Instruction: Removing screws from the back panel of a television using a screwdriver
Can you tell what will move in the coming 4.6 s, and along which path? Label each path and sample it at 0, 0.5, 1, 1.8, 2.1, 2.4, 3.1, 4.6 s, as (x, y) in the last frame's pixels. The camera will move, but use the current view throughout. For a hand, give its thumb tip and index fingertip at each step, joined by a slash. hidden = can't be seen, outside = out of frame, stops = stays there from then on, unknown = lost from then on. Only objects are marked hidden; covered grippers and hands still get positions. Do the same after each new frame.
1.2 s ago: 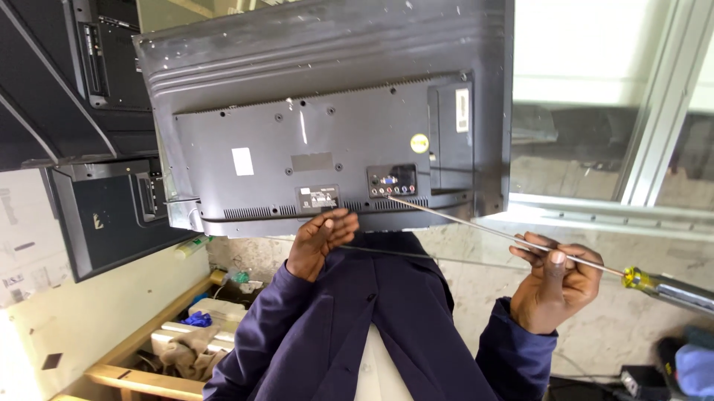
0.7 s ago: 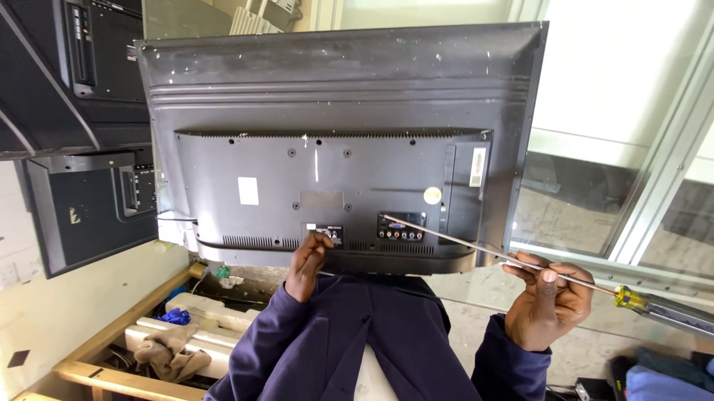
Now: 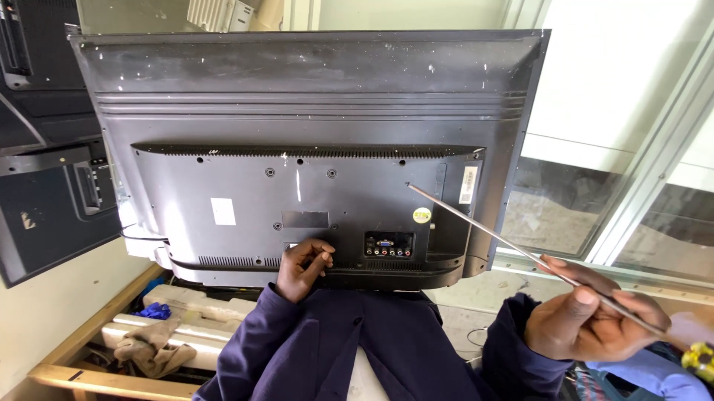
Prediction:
long screwdriver with yellow and black handle: (602, 299) (591, 304) (499, 308) (487, 252) (484, 261) (484, 234) (453, 349) hidden
right hand: (586, 288)/(616, 291) (515, 252)/(537, 262) (430, 255)/(432, 252) (404, 226)/(425, 229) (399, 230)/(411, 219) (390, 208)/(425, 223) (516, 399)/(471, 340) unknown

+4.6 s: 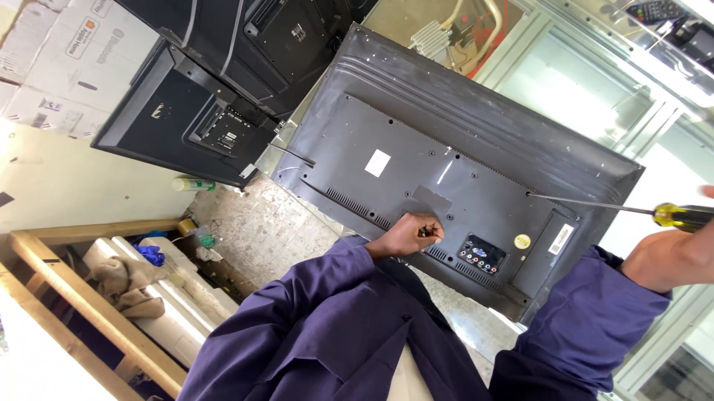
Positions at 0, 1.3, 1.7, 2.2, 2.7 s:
long screwdriver with yellow and black handle: hidden (691, 200) (679, 199) (687, 204) outside
left hand: (439, 239)/(439, 239) (439, 240)/(437, 240) (436, 241)/(437, 240) (435, 236)/(434, 227) (332, 291)/(326, 293)

